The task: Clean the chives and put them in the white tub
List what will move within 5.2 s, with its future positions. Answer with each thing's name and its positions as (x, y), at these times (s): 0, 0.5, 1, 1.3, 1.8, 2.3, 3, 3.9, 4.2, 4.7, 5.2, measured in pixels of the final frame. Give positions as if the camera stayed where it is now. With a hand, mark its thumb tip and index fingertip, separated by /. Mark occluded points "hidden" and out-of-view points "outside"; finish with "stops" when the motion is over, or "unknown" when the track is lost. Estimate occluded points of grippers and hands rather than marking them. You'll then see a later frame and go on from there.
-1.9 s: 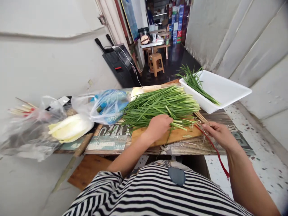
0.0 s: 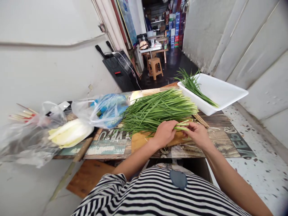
small bunch of chives: (162, 126) (161, 125) (158, 123) (155, 117) (107, 47) (217, 75) (205, 97) stops
left hand: (174, 129)/(179, 126) (175, 125)/(175, 125) (175, 121)/(174, 124) (172, 113)/(172, 118) unknown
right hand: (180, 128)/(180, 128) (190, 123)/(192, 128) (182, 124)/(181, 120) (187, 124)/(187, 127) (174, 130)/(173, 125) (199, 136)/(196, 131) (204, 128)/(200, 124) (186, 129)/(184, 128) (182, 125)/(182, 124) (186, 123)/(187, 126) (183, 123)/(183, 125)

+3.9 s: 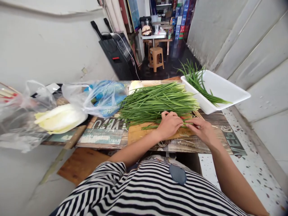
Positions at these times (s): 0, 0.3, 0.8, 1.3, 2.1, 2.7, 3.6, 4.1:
few chive stalks: (163, 125) (161, 125) (165, 121) (166, 122) (163, 117) (166, 121) (161, 117) (156, 115)
left hand: (184, 124)/(183, 125) (180, 121)/(180, 124) (177, 118)/(178, 120) (177, 119)/(180, 122) (179, 108)/(181, 109) (186, 121)/(186, 121) (175, 115)/(176, 120) (173, 110)/(173, 112)
right hand: (187, 124)/(185, 123) (183, 120)/(182, 120) (187, 118)/(187, 122) (184, 118)/(184, 121) (195, 119)/(193, 118) (192, 121)/(188, 120) (184, 115)/(184, 116) (188, 114)/(189, 116)

